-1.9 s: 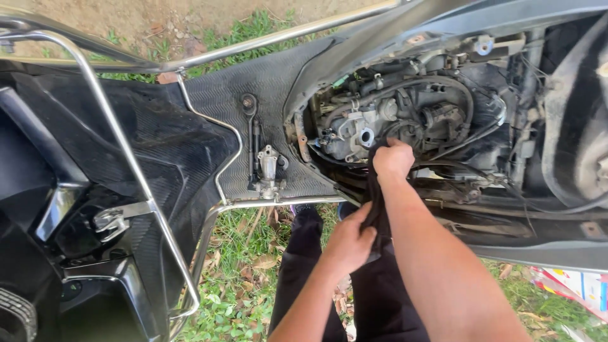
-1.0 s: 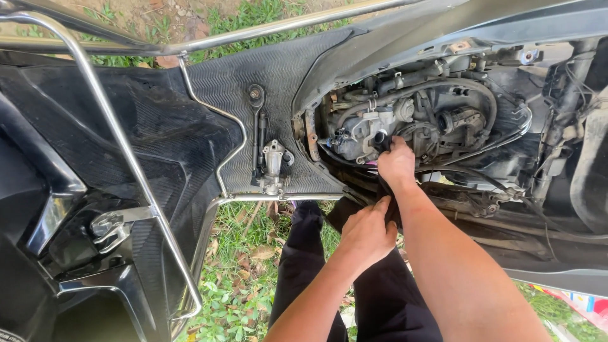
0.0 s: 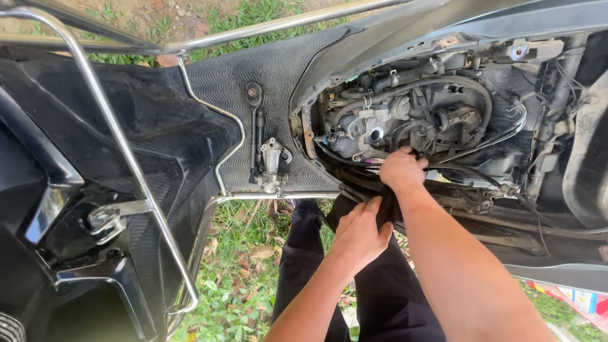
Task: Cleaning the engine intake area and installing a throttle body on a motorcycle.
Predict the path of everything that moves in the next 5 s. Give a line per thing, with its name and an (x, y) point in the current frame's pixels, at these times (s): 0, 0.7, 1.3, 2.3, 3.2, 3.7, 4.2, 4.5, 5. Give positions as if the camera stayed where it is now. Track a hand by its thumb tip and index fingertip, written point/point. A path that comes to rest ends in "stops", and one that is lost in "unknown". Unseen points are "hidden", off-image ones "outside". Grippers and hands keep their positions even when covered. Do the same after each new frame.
black cloth rag: (385, 201) (260, 264) (217, 175) (225, 175) stops
metal throttle body with intake pipe: (271, 164) (271, 164) (271, 164) (271, 158) (281, 199) (301, 222) (303, 227) (311, 230) (326, 255)
left hand: (388, 226)/(379, 200) (276, 270)/(271, 266) (226, 209)/(211, 184) (280, 164)/(260, 156) (285, 190)/(256, 190) (317, 221)/(287, 224) (320, 226)/(297, 228) (327, 224)/(306, 229) (293, 165)/(272, 143)
right hand: (387, 159)/(399, 153) (345, 270)/(348, 251) (355, 277)/(355, 263) (348, 276)/(349, 270) (326, 251)/(327, 229) (306, 258)/(315, 216) (305, 259)/(318, 234) (310, 241)/(323, 238) (315, 266)/(322, 261)

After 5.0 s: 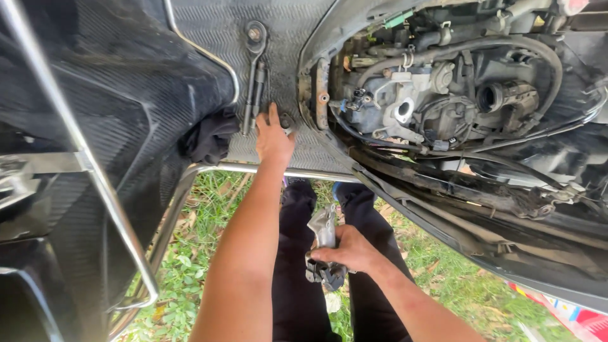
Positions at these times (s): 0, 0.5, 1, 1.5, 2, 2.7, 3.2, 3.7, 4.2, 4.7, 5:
metal throttle body with intake pipe: (325, 249) (337, 269) (379, 265) (459, 148) (451, 122) (449, 115) (454, 114) (465, 114) (473, 101) stops
left hand: (293, 136)/(271, 106) (287, 128)/(258, 106) (332, 296)/(350, 176) (469, 174)/(450, 114) (428, 130)/(410, 111) (419, 125)/(404, 108) (429, 120)/(417, 101) (442, 121)/(431, 99) (445, 107)/(436, 88) (442, 104)/(428, 96) (445, 101)/(426, 98)
right hand: (310, 260)/(319, 254) (321, 278)/(332, 273) (371, 282)/(398, 251) (449, 174)/(465, 149) (504, 80)/(508, 33) (524, 68)/(497, 103) (523, 78)/(497, 102) (527, 81)/(500, 101) (519, 77)/(494, 86) (524, 78)/(502, 85) (524, 84)/(507, 84)

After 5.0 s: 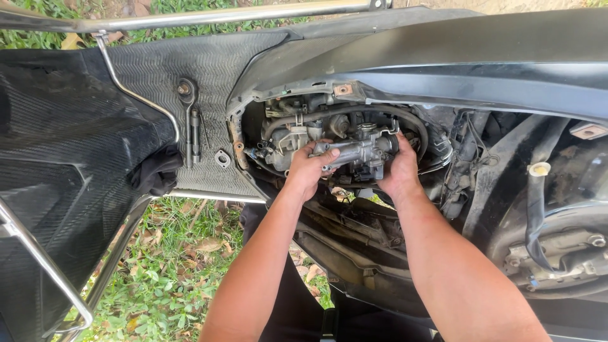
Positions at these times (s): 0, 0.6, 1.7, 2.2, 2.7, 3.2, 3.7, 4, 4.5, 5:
metal throttle body with intake pipe: (356, 152) (354, 155) (361, 152) (362, 154) (359, 156) (370, 155) (361, 152) (360, 158) (355, 163) (355, 158)
left hand: (338, 149)/(330, 142) (346, 176)/(330, 150) (336, 164)/(332, 161) (341, 169)/(334, 162) (348, 182)/(338, 166) (349, 156)/(346, 161) (347, 176)/(335, 167) (343, 169)/(335, 169) (354, 188)/(338, 164) (341, 188)/(329, 181)
right hand: (393, 137)/(383, 137) (385, 137)/(375, 137) (382, 125)/(370, 131) (386, 127)/(367, 137) (383, 128)/(370, 141) (386, 128)/(373, 137) (390, 127)/(379, 132) (376, 127)/(370, 139) stops

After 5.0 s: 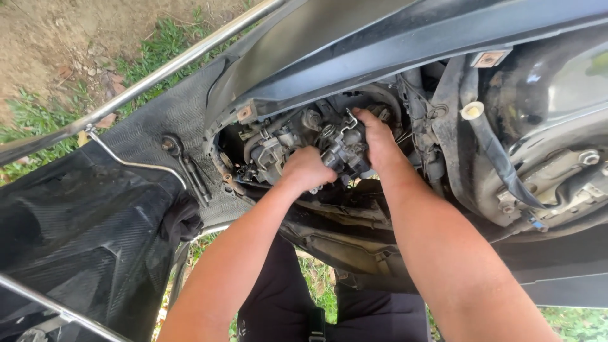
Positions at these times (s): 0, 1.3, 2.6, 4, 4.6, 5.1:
left hand: (335, 185)/(323, 181) (330, 180)/(320, 158) (338, 172)/(329, 157) (317, 169)/(317, 159) (335, 171)/(325, 166) (335, 178)/(324, 167)
right hand: (350, 112)/(352, 121) (363, 99)/(365, 119) (366, 110)/(355, 125) (357, 107)/(354, 114) (354, 111)/(353, 123) (365, 103)/(355, 118)

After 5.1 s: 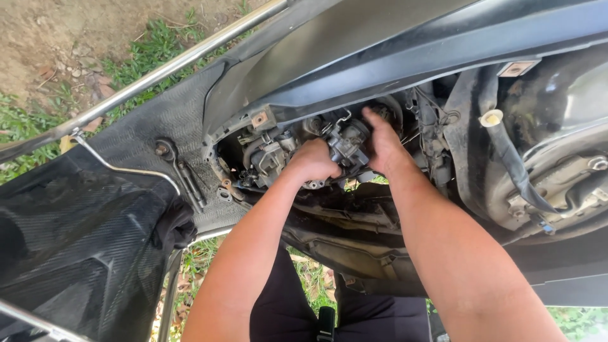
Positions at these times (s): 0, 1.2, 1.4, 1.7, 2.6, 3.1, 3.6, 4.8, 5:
metal throttle body with intake pipe: (345, 146) (349, 145) (349, 144) (346, 148) (346, 145) (340, 151) (332, 155) (317, 143) (318, 146)
left hand: (338, 180)/(325, 169) (329, 158)/(328, 162) (331, 162)/(329, 163) (342, 174)/(332, 169) (326, 158)/(324, 157) (333, 179)/(322, 162) (282, 165)/(297, 157) (248, 257)/(246, 242) (254, 285)/(252, 271)
right hand: (367, 104)/(355, 119) (353, 109)/(354, 125) (354, 111)/(353, 126) (351, 114)/(350, 129) (357, 115)/(348, 126) (360, 118)/(350, 123) (356, 118)/(351, 119) (323, 140)/(318, 128) (325, 142)/(322, 132)

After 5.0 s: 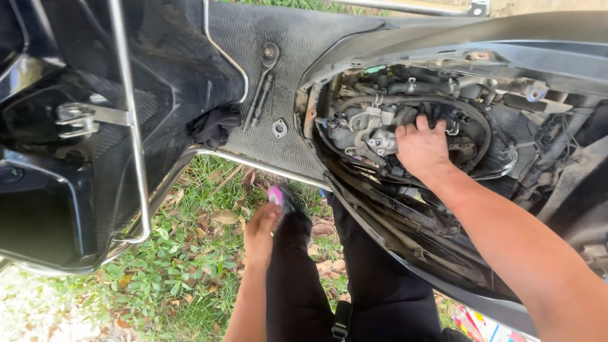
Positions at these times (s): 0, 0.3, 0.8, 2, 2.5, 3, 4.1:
metal throttle body with intake pipe: (392, 143) (399, 141) (408, 132) (406, 135) (405, 136) stops
left hand: (273, 215)/(275, 204) (266, 229)/(262, 215) (272, 154)/(272, 147) (370, 117)/(369, 121) (377, 116)/(388, 119) (387, 120)/(393, 128) (392, 123)/(392, 119)
right hand: (400, 143)/(405, 133) (403, 156)/(412, 134) (409, 152)/(419, 130) (409, 150)/(415, 127) (408, 151)/(414, 127) (404, 152)/(408, 124) (392, 149)/(396, 114)

